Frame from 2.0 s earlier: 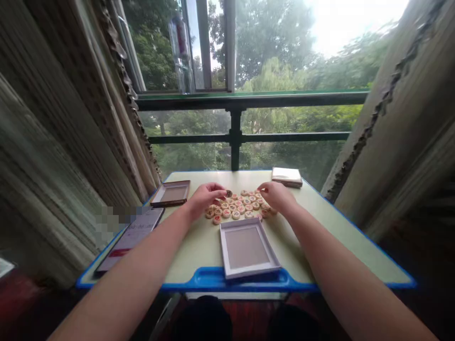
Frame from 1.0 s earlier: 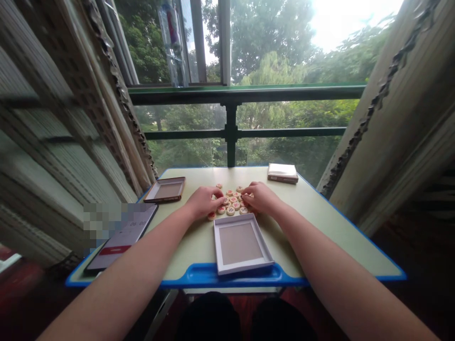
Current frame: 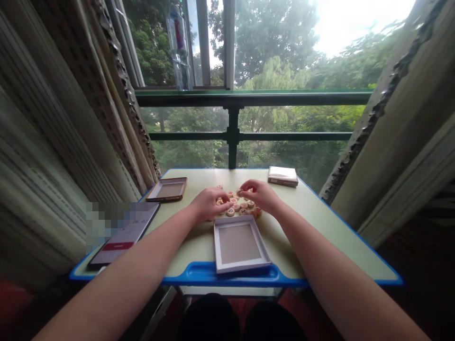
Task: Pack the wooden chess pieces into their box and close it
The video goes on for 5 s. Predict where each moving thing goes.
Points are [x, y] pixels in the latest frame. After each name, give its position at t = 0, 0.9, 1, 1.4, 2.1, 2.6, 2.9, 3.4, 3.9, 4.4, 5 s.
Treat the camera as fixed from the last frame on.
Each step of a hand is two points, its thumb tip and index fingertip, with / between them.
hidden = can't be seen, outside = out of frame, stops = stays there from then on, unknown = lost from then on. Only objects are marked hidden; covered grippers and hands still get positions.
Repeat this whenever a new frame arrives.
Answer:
white open box tray: [240, 244] [240, 244] [240, 244] [234, 241] [227, 248] [227, 249] [227, 249] [227, 249] [227, 249] [233, 252] [230, 250]
round wooden chess piece: hidden [234, 194] [234, 193] [233, 193] [231, 193] [234, 200] [237, 203] [238, 211] [239, 217] stops
left hand: [232, 204]/[229, 204] [233, 200]/[234, 193] [232, 200]/[233, 193] [231, 199]/[232, 192] [230, 199]/[230, 193] [234, 205]/[232, 201] [237, 209]/[235, 203] [235, 217]/[236, 213] [238, 225]/[238, 217] [237, 225]/[236, 220] [236, 224]/[233, 220]
right hand: [239, 193]/[240, 190] [238, 196]/[236, 193] [242, 209]/[239, 205] [243, 217]/[241, 216] [239, 222]/[237, 220] [241, 208]/[241, 205] [240, 209]/[237, 202] [241, 217]/[238, 210] [243, 225]/[240, 217] [243, 225]/[240, 216] [242, 227]/[244, 221]

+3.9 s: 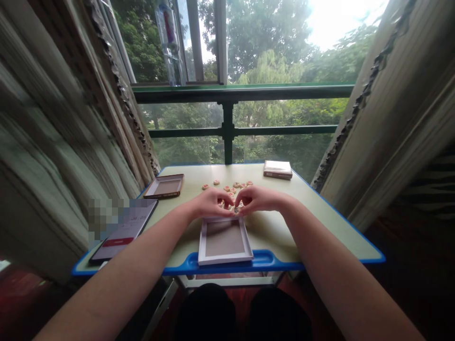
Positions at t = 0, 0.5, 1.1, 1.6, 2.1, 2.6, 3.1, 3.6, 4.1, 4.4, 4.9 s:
left hand: [234, 216]/[235, 209] [234, 216]/[233, 212] [233, 216]/[230, 212] [235, 219]/[231, 215] [235, 218]/[228, 218] [237, 217]/[231, 218] [235, 219]/[232, 217] [234, 219]/[232, 218] [234, 220]/[234, 217] [225, 205]/[225, 207] [224, 197]/[226, 195]
right hand: [239, 215]/[236, 208] [240, 216]/[237, 208] [238, 218]/[240, 213] [238, 217]/[239, 213] [239, 219]/[240, 214] [239, 217]/[240, 214] [239, 215]/[238, 213] [239, 214]/[237, 212] [239, 213]/[236, 211] [239, 209]/[236, 209] [241, 203]/[236, 203]

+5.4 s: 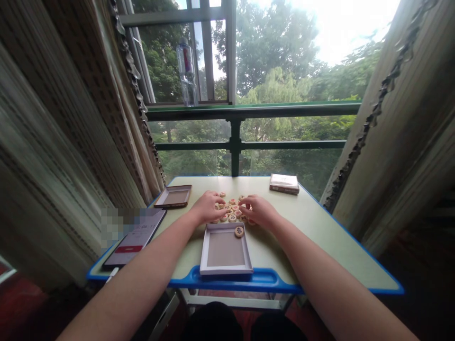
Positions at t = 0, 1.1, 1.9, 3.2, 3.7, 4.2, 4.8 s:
round wooden chess piece: hidden hidden [233, 204] [237, 220] [238, 225] stops
left hand: [227, 209]/[225, 205] [226, 208]/[224, 205] [232, 208]/[230, 203] [236, 226]/[236, 219] [236, 232]/[237, 225] [238, 235]/[240, 226] [236, 234]/[236, 226]
right hand: [240, 207]/[239, 206] [238, 208]/[237, 208] [235, 207]/[234, 203] [240, 225]/[239, 220] [242, 228]/[241, 224] [240, 234]/[242, 228] [239, 233]/[242, 228]

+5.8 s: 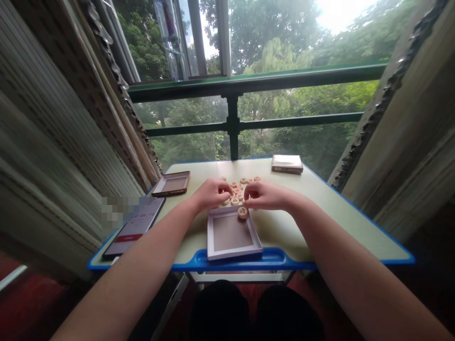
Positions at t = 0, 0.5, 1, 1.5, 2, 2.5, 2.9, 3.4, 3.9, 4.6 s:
left hand: [227, 194]/[232, 196] [233, 200]/[236, 199] [230, 191]/[233, 193] [217, 188]/[226, 185] [218, 188]/[226, 185] [216, 182]/[224, 175] [223, 197]/[225, 195] [224, 193]/[224, 194] [223, 192]/[225, 193] [227, 190]/[228, 191]
right hand: [246, 204]/[247, 202] [251, 202]/[246, 199] [248, 193]/[240, 192] [243, 197]/[237, 196] [241, 196]/[238, 193] [247, 191]/[240, 192] [240, 200]/[237, 198] [240, 200]/[238, 196] [242, 196]/[240, 195] [244, 196]/[239, 196]

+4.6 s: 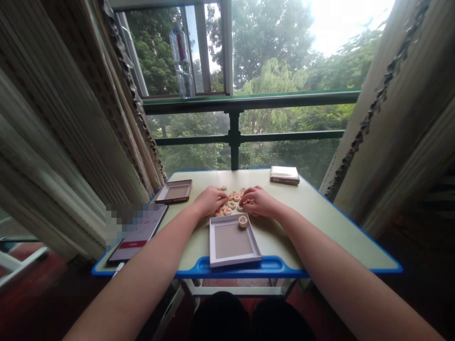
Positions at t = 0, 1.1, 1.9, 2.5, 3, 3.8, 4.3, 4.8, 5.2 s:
right hand: [244, 205]/[240, 206] [247, 196]/[245, 192] [254, 202]/[252, 202] [253, 199]/[249, 200] [241, 205]/[236, 205] [241, 206]/[240, 207] [241, 205]/[240, 207] [244, 201]/[243, 204] [242, 202]/[237, 205]

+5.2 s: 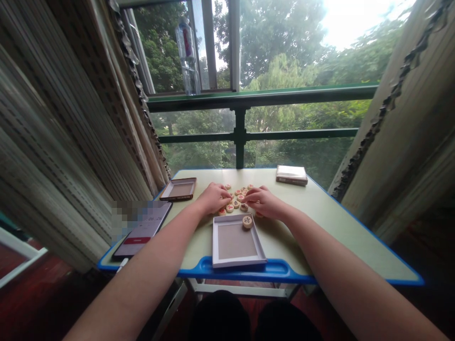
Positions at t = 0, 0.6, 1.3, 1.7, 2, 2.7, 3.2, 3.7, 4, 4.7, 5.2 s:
left hand: [230, 199]/[232, 199] [234, 201]/[236, 201] [222, 194]/[227, 194] [227, 195]/[233, 193] [228, 197]/[232, 198] [229, 197]/[234, 198] [230, 199]/[235, 199] [231, 197]/[236, 198] [230, 197]/[235, 198] [225, 193]/[232, 193] [229, 197]/[228, 198]
right hand: [247, 201]/[241, 204] [248, 203]/[242, 205] [250, 203]/[244, 203] [262, 194]/[256, 192] [267, 196]/[260, 191] [266, 195]/[261, 193] [262, 193]/[261, 193] [262, 193]/[259, 193] [262, 192]/[260, 188] [278, 199]/[278, 200] [256, 199]/[255, 199]

